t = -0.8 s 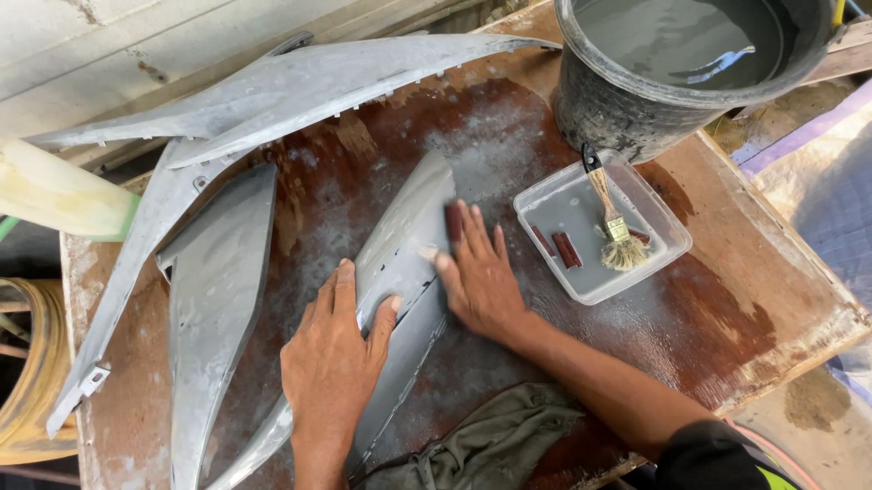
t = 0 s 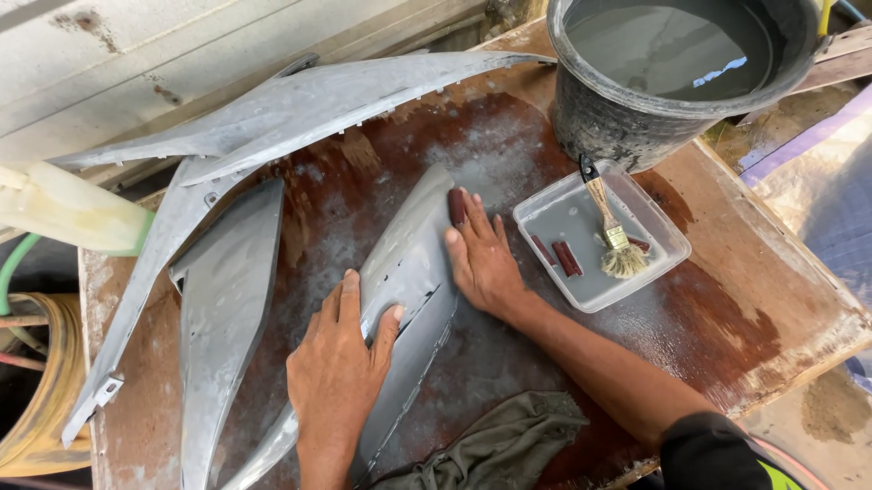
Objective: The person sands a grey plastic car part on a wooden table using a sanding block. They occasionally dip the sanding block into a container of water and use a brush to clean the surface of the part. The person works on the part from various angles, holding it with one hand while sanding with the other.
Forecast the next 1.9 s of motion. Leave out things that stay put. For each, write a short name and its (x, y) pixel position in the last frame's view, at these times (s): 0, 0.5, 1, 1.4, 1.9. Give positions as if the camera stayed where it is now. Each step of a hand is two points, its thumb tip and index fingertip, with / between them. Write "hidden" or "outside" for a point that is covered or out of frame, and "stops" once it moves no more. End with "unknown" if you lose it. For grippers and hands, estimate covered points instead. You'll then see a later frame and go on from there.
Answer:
dark red sanding block: (456, 206) (449, 202) (412, 237) (432, 198) (430, 198)
left hand: (395, 308)/(346, 279) (400, 315)/(347, 279) (412, 323)/(353, 284) stops
right hand: (450, 235)/(456, 198) (453, 223)/(450, 195) (427, 257)/(406, 240) (441, 209)/(445, 224) (445, 201)/(430, 198)

